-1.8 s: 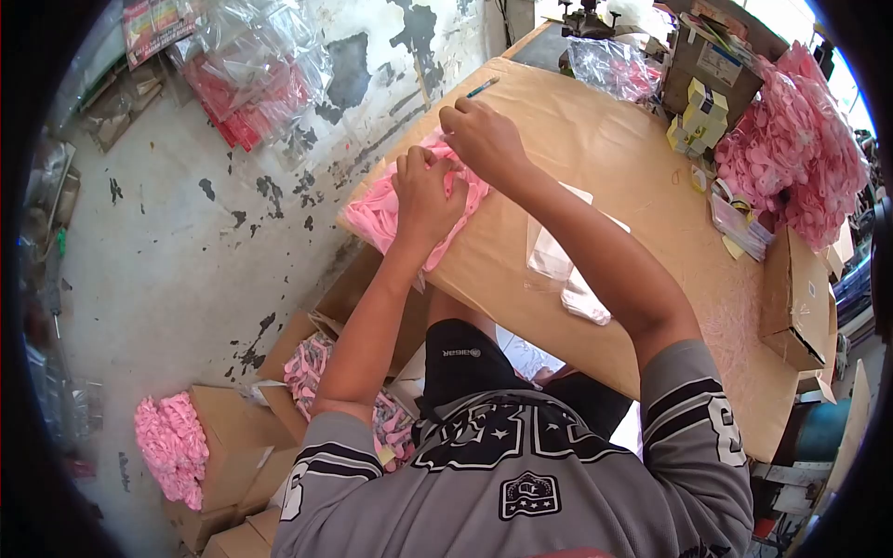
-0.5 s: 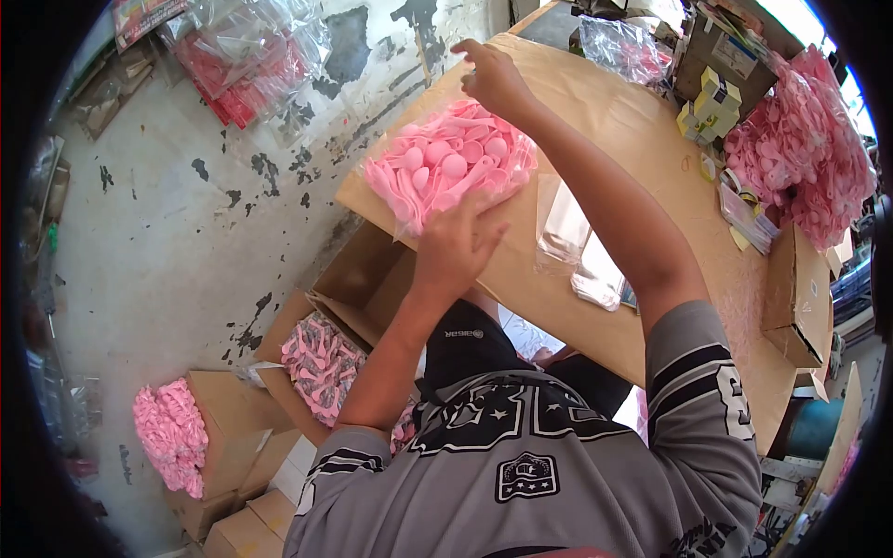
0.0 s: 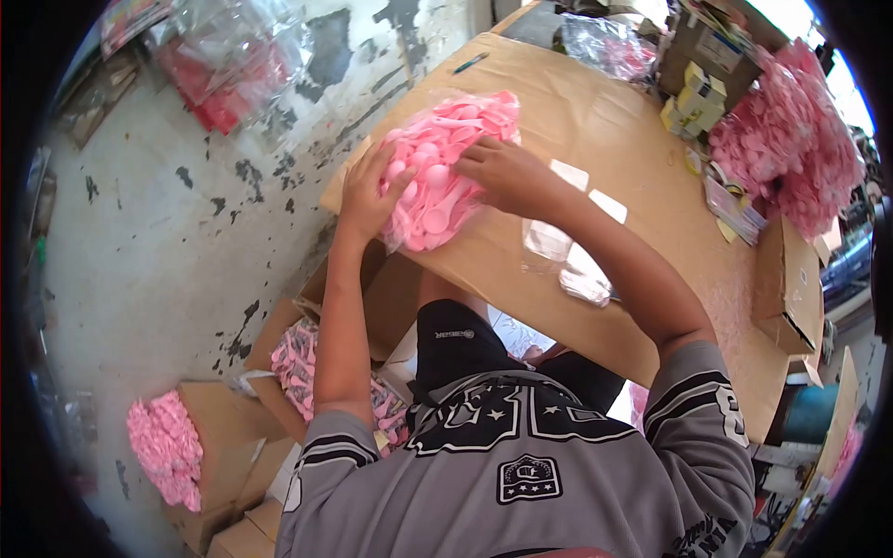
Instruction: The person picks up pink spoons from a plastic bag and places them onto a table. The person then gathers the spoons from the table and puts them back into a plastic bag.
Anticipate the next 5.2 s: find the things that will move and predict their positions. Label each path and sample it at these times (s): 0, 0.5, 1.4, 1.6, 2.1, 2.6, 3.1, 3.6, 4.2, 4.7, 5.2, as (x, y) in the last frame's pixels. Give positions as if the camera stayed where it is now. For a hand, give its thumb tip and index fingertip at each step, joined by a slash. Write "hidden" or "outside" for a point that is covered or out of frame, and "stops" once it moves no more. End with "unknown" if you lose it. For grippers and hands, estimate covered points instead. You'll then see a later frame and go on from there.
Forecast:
clear bag of pink spoons: (444, 167) (446, 185) (444, 181) (447, 176) (436, 187) (441, 181) (441, 181) (430, 189) (434, 180) (432, 184) (436, 189)
pair of pink spoons: hidden hidden hidden hidden hidden hidden hidden hidden hidden (445, 198) (465, 187)
left hand: (405, 169)/(386, 143) (427, 221)/(396, 188) (423, 251)/(393, 209) (423, 260)/(397, 214) (403, 280)/(373, 249) (412, 271)/(386, 230) (407, 259)/(384, 219) (405, 259)/(384, 221) (406, 264)/(384, 223) (402, 264)/(381, 225) (404, 260)/(373, 225)
right hand: (472, 189)/(460, 175) (490, 195)/(477, 185) (486, 202)/(483, 197) (478, 200)/(480, 198) (470, 207)/(476, 202) (472, 210)/(478, 204) (478, 191)/(477, 183) (478, 202)/(465, 180) (477, 212)/(461, 195) (469, 204)/(456, 194) (482, 186)/(480, 176)

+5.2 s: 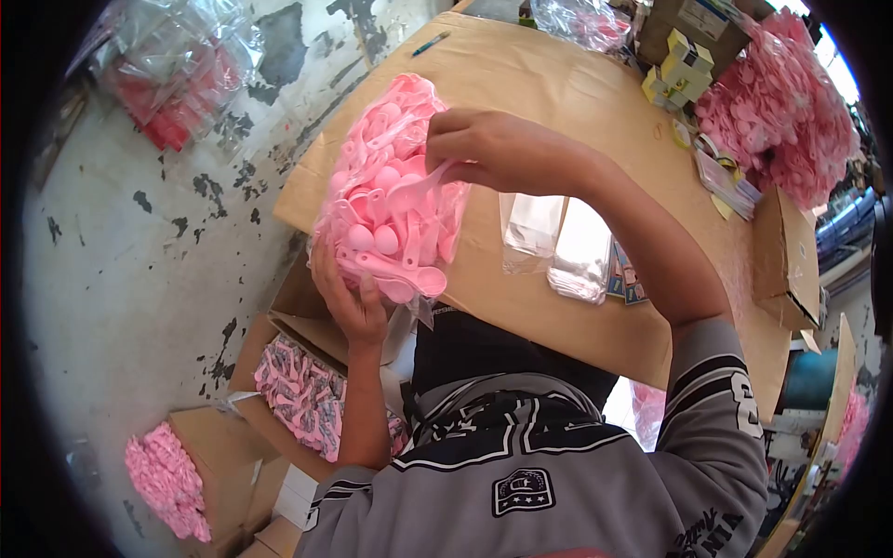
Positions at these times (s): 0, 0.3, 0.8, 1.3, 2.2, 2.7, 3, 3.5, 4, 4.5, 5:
clear bag of pink spoons: (392, 188) (408, 188) (426, 155) (431, 137) (434, 140) (432, 138) (431, 137) (441, 139) (445, 141) (434, 143) (437, 141)
pair of pink spoons: (423, 186) (511, 82) (607, 89) stops
pair of pink spoons: hidden hidden hidden (476, 127) (550, 82) (560, 94) stops
pair of pink spoons: hidden hidden hidden hidden hidden hidden (486, 155) (533, 60) (581, 90) (615, 115) (615, 115)
left hand: (365, 275)/(326, 238) (383, 268)/(346, 231) (413, 215)/(382, 178) (419, 196)/(391, 160) stops
right hand: (446, 180)/(443, 167) (535, 86)/(536, 84) (522, 83)/(519, 71) (486, 133)/(483, 122) (562, 71)/(570, 64) (489, 148)/(481, 127) (497, 155)/(488, 141) (551, 43)/(549, 44) (536, 68)/(533, 60) (502, 162)/(484, 142) (499, 137)/(498, 134)

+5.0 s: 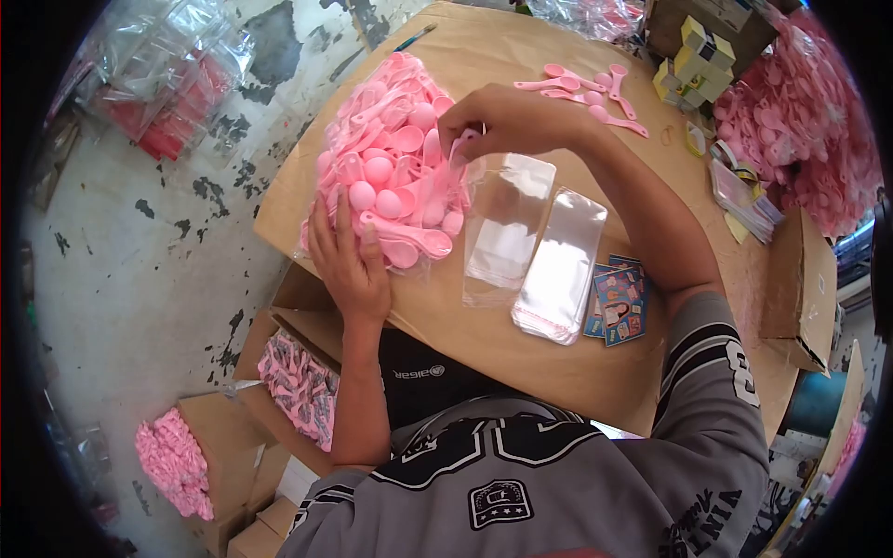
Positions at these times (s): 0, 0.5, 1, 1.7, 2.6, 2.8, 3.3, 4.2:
small bunch of pink spoons: (452, 165) (534, 92) (534, 92) (534, 92) hidden hidden hidden hidden
left hand: (371, 227)/(345, 189) (370, 226)/(343, 188) (372, 228)/(340, 190) (372, 227)/(343, 189) (374, 228)/(345, 189) (374, 228)/(346, 189) (384, 237)/(339, 199) (389, 240)/(370, 204)
right hand: (458, 157)/(459, 151) (555, 58)/(558, 43) (445, 195)/(426, 171) (558, 54)/(559, 40) (522, 80)/(527, 69) (456, 165)/(446, 153) (471, 182)/(443, 173) (484, 86)/(482, 72)

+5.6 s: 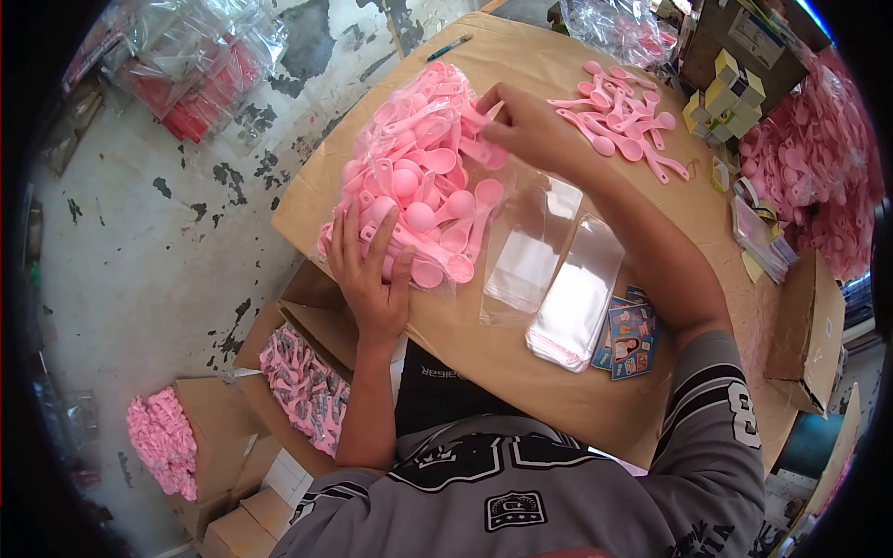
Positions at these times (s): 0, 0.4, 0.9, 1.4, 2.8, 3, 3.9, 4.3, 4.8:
small bunch of pink spoons: (477, 131) (567, 90) (592, 105) hidden hidden hidden hidden hidden hidden
small bunch of pink spoons: hidden hidden (482, 166) (535, 139) (607, 121) hidden hidden hidden hidden
small bunch of pink spoons: hidden hidden hidden hidden (489, 173) (528, 135) (653, 149) hidden hidden
small bunch of pink spoons: hidden hidden hidden hidden hidden hidden (448, 150) (499, 110) (633, 117)
pink spoon: hidden hidden hidden hidden hidden hidden hidden (505, 164) (526, 202)
right hand: (484, 130)/(486, 112) (581, 78)/(578, 76) (479, 182)/(485, 153) (557, 131)/(554, 116) (474, 189)/(478, 177) (516, 135)/(531, 132) (451, 159)/(442, 129) (524, 77)/(516, 79) (511, 109)/(527, 102)

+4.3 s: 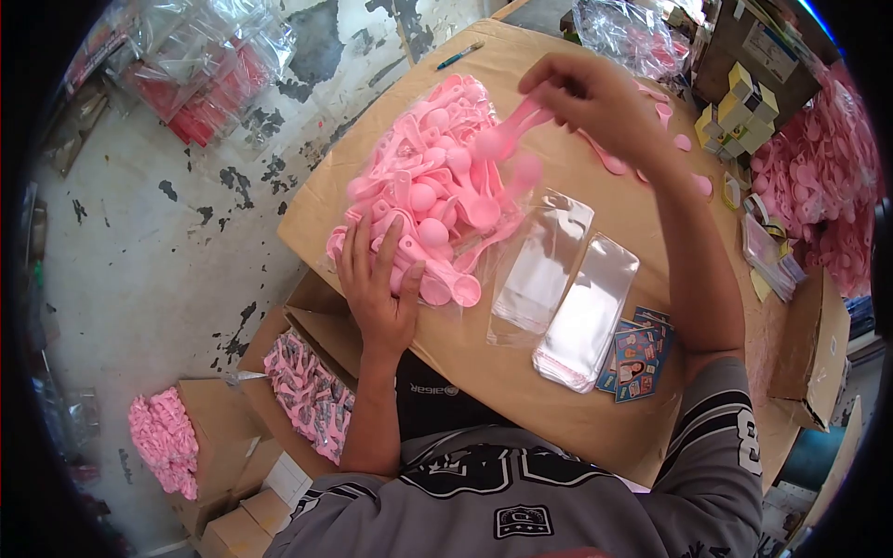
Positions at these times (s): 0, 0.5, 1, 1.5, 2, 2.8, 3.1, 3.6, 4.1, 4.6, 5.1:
small bunch of pink spoons: (512, 128) (648, 136) hidden hidden hidden hidden hidden hidden hidden hidden hidden
small bunch of pink spoons: hidden hidden (519, 123) (625, 128) hidden hidden hidden hidden hidden hidden hidden
pink spoon: (516, 184) (537, 222) (537, 222) (551, 240) (559, 215) (582, 175) stops
small bunch of pink spoons: hidden hidden hidden hidden hidden hidden (481, 178) (547, 130) (629, 134) hidden hidden
small bunch of pink spoons: hidden hidden hidden hidden hidden hidden hidden hidden (478, 176) (515, 151) (635, 134)
right hand: (538, 92)/(529, 94) (523, 125)/(539, 118) (526, 120)/(526, 100) (507, 221)/(500, 191) (529, 178)/(531, 168) (632, 93)/(631, 76) (483, 185)/(482, 177) (566, 107)/(555, 92) (476, 194)/(480, 171) (498, 154)/(489, 128) (493, 155)/(490, 146)

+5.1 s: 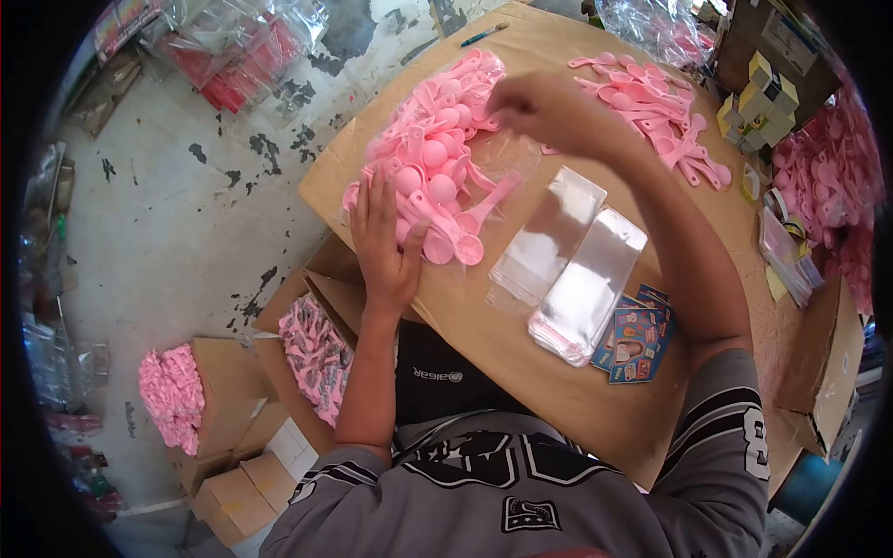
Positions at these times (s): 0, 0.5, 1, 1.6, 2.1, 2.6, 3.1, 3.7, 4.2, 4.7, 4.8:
small bunch of pink spoons: hidden hidden (466, 146) (467, 152) (470, 160) (472, 149) (463, 147) (493, 114) (604, 73) (637, 59) (647, 45)
pink spoon: hidden hidden hidden hidden hidden hidden hidden (469, 136) (577, 165) stops
left hand: (427, 224)/(395, 174) (432, 232)/(404, 178) (428, 228)/(394, 175) (392, 247)/(375, 208) (404, 448)/(666, 549) (483, 462)/outside (502, 407)/(636, 553) (479, 421)/(581, 421) (389, 345)/(461, 309) (402, 350)/(464, 315) (407, 355)/(469, 320)
right hand: (500, 119)/(499, 111) (474, 152)/(467, 137) (464, 157)/(457, 143) (472, 155)/(468, 142) (477, 170)/(477, 148) (470, 150)/(473, 126) (464, 163)/(462, 147) (504, 110)/(515, 115) (603, 52)/(620, 64) (650, 41)/(665, 45) (627, 24)/(644, 22)

